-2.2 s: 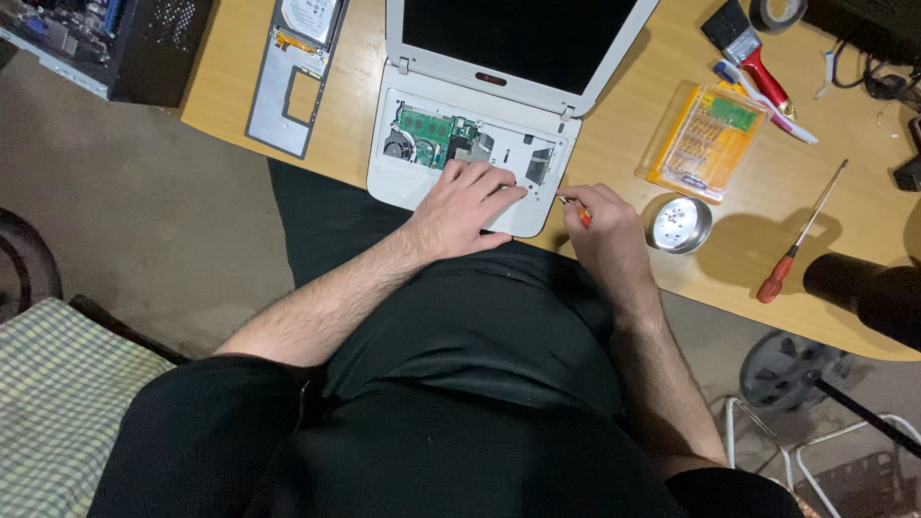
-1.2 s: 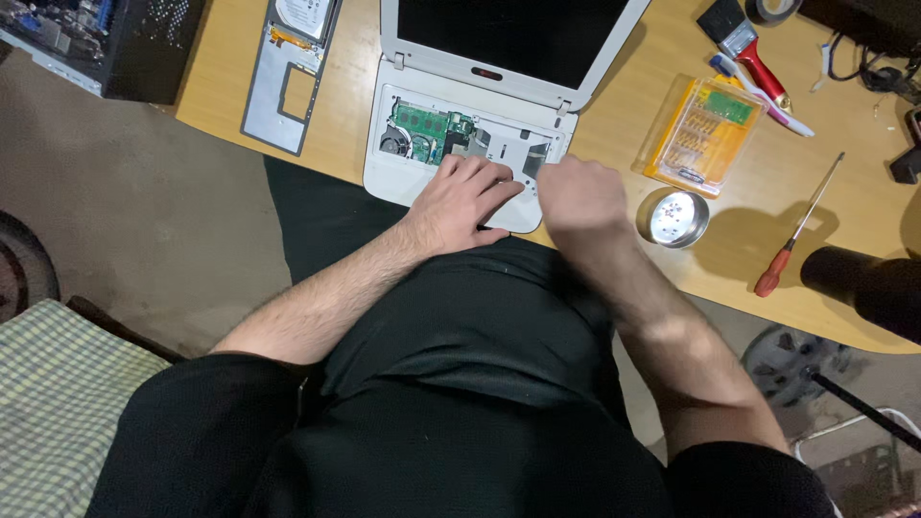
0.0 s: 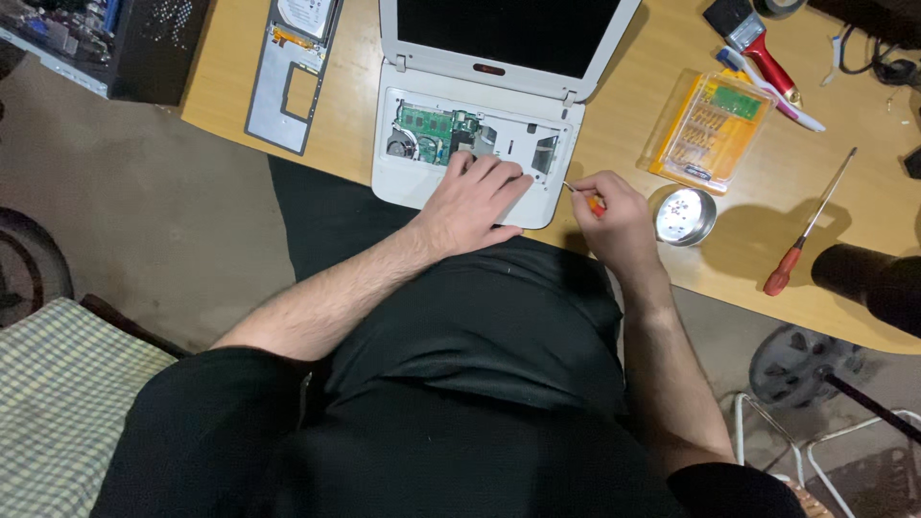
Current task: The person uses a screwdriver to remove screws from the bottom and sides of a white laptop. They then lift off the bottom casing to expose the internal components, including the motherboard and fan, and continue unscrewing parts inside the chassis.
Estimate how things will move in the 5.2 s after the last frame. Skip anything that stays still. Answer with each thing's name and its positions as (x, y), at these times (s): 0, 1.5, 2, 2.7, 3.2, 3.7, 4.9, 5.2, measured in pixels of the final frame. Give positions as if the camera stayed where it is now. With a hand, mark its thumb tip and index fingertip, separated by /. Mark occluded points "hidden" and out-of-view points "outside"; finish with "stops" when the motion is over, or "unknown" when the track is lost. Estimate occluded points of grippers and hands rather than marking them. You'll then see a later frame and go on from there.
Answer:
white laptop: (489, 81) (433, 98) (464, 111) (508, 91) (516, 87) (516, 92) stops
orange-handled screwdriver: (594, 203) (615, 121) (571, 207) (542, 191) (545, 192) (545, 190) (548, 199) (548, 199)
white laptop palm-rest casing: (472, 144) (483, 145) (526, 128) (567, 90) (579, 87) (577, 93) stops
left hand: (521, 236)/(527, 188) (352, 145)/(362, 166) (421, 206)/(421, 188) (477, 193)/(474, 184) (487, 184)/(479, 176) (487, 185)/(478, 173) (510, 179)/(483, 179) (511, 186)/(490, 168)
right hand: (576, 201)/(573, 194) (622, 136)/(616, 125) (560, 208)/(563, 172) (518, 206)/(529, 188) (520, 195)/(527, 187) (517, 194)/(529, 189) (522, 203)/(539, 198) (521, 205)/(537, 200)

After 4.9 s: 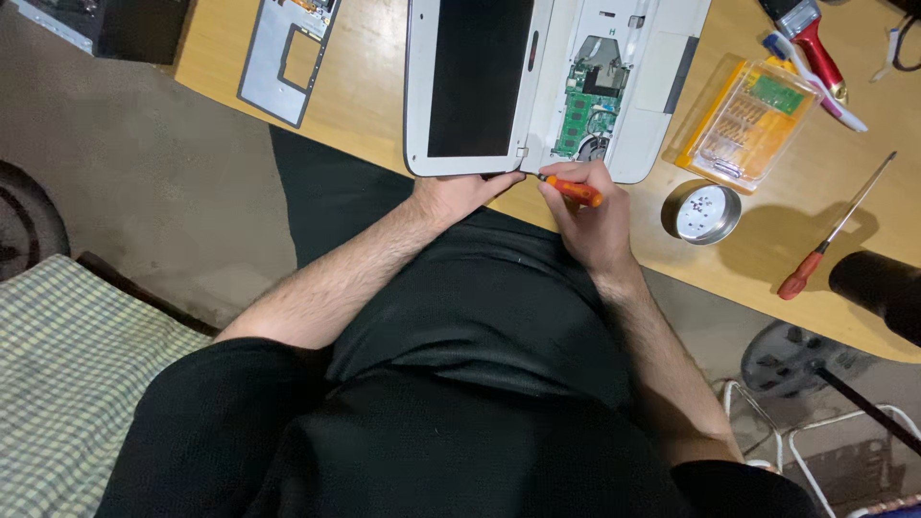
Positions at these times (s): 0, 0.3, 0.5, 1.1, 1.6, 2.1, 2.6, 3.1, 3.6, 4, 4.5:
orange-handled screwdriver: (570, 189) (570, 189) (564, 191) (557, 183) (540, 222) (556, 200) (561, 197) (545, 225) (547, 239) (576, 220) (533, 225)
left hand: (532, 165)/(502, 162) (533, 173)/(510, 151) (533, 172)/(513, 151) (538, 171)/(517, 139) (533, 171)/(519, 137) (528, 170)/(516, 147) (538, 175)/(509, 138) (537, 173)/(513, 139) (539, 173)/(513, 140) (526, 171)/(495, 138) (521, 174)/(491, 140)
right hand: (542, 191)/(560, 187) (541, 193)/(559, 188) (538, 196)/(551, 188) (532, 184)/(559, 190) (520, 215)/(534, 208) (528, 199)/(545, 201) (530, 197)/(547, 198) (522, 207)/(538, 208) (527, 218)/(534, 211) (536, 216)/(559, 216) (521, 184)/(526, 183)

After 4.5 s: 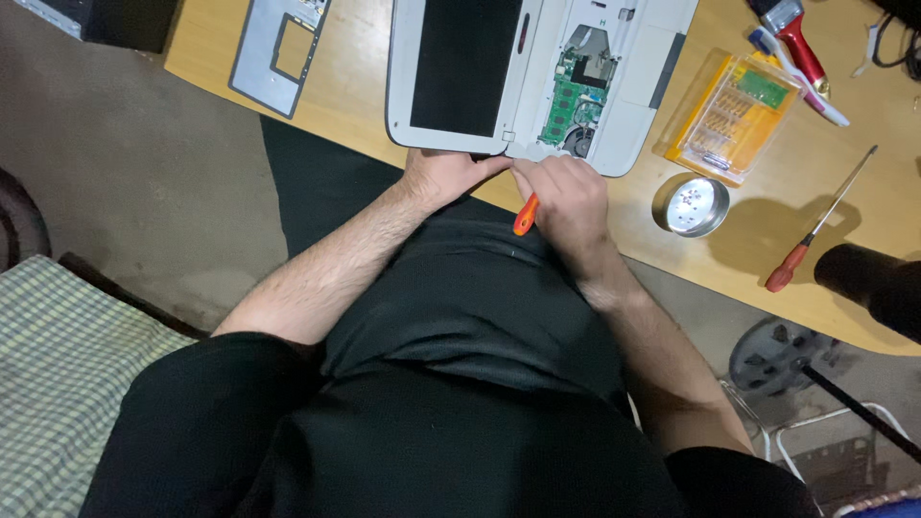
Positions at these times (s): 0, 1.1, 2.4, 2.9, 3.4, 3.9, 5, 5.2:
orange-handled screwdriver: (527, 214) (584, 235) (577, 216) (585, 199) (572, 193) (566, 204) (572, 200) (572, 200)
left hand: (514, 163)/(484, 129) (513, 211)/(521, 210) (525, 198)/(528, 203) (508, 187)/(501, 181) (513, 168)/(483, 143) (518, 166)/(483, 125) stops
right hand: (514, 174)/(519, 173) (536, 220)/(539, 215) (543, 214)/(576, 214) (552, 191)/(564, 189) (541, 180)/(552, 176) (534, 191)/(551, 188) (541, 190)/(552, 186) (542, 187)/(554, 185)

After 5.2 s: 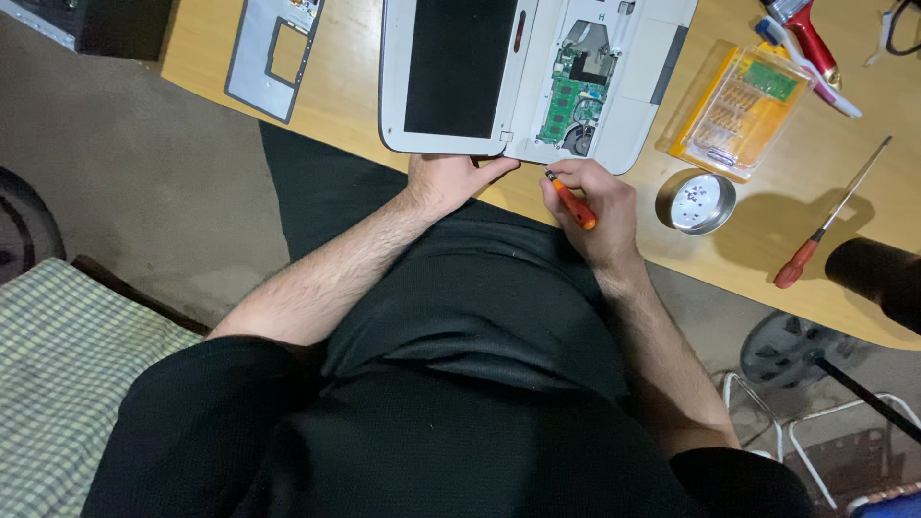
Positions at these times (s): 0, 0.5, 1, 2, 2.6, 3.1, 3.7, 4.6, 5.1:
orange-handled screwdriver: (573, 201) (579, 198) (562, 191) (552, 218) (552, 219) (571, 222) (602, 210) (607, 199) (600, 202)
right hand: (542, 188)/(554, 187) (545, 183)/(564, 186) (541, 184)/(553, 185) (532, 198)/(546, 195) (539, 188)/(549, 197) (562, 190)/(571, 207) (576, 188)/(593, 197) (581, 182)/(598, 190) (574, 191)/(596, 199)

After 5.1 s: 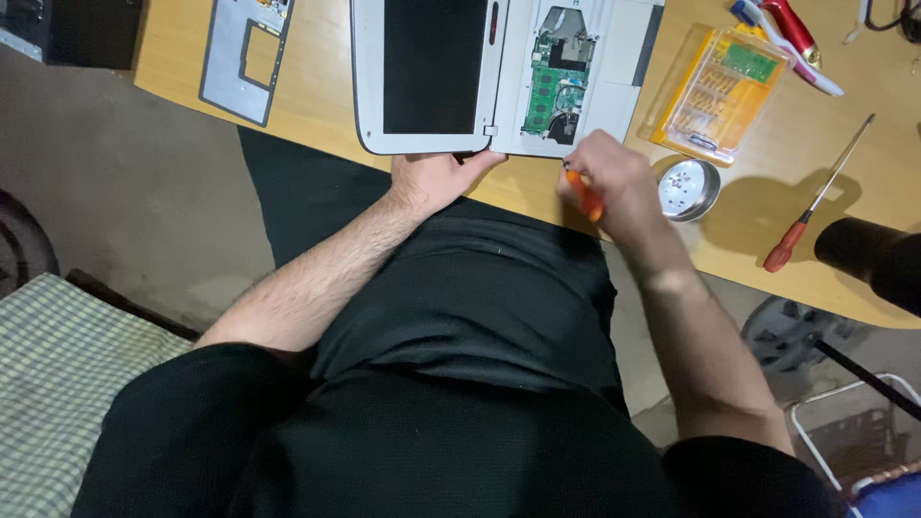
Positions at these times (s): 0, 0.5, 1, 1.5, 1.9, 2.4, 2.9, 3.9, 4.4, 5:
white laptop: (505, 60) (500, 51) (469, 6) (461, 5) (473, 9) (488, 12) (486, 11) (487, 11) (487, 11) (486, 2)
orange-handled screwdriver: (583, 193) (586, 227) (628, 194) (647, 33) (618, 72) (600, 159) (635, 152) (648, 171) (639, 169) (687, 176)
white laptop palm-rest casing: (571, 66) (568, 63) (541, 48) (530, 38) (508, 65) (489, 89) (489, 88) (495, 103) (505, 104) (546, 102)
left hand: (499, 168)/(467, 138) (493, 156)/(458, 136) (435, 139)/(400, 73) (427, 134)/(420, 141) (384, 101)/(379, 87) (374, 72)/(369, 30) (371, 90)/(377, 61) (390, 130)/(397, 110) (390, 123)/(397, 104) (377, 103)/(391, 88)
right hand: (557, 183)/(578, 190) (569, 197)/(582, 211) (583, 176)/(591, 165) outside (628, 46)/(617, 55) (601, 128)/(583, 126) (613, 123)/(596, 114) (623, 138)/(607, 125) (620, 137)/(611, 126) (656, 140)/(650, 136)

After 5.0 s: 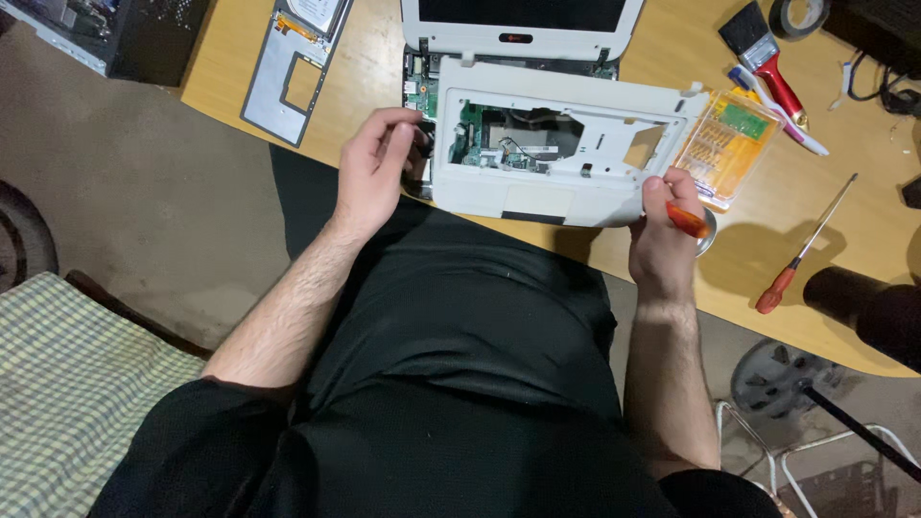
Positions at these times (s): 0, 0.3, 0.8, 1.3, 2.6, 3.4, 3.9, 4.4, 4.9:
white laptop: (515, 58) (514, 49) (512, 39) (491, 41) (526, 57) stops
orange-handled screwdriver: (685, 220) (713, 226) (716, 228) (731, 231) hidden hidden (755, 267) (640, 284) (681, 307)
white laptop palm-rest casing: (558, 144) (590, 136) (594, 134) (609, 121) (609, 313) (672, 292) (665, 224) (553, 108) (575, 150)
left hand: (409, 136)/(422, 124) (413, 145)/(395, 110) (415, 134)/(406, 106) (405, 115)/(401, 90) (470, 306)/(485, 291) (481, 283)/(545, 234) (541, 282)/(563, 254) (532, 250)/(528, 215) (472, 205)/(465, 183)
right hand: (657, 185)/(652, 181) (687, 188)/(678, 183) (691, 189)/(679, 185) (701, 187)/(691, 190) (701, 260)/(734, 224) (819, 244)/(801, 217) (741, 222)/(718, 187) (600, 270)/(602, 232) (626, 262)/(632, 234)

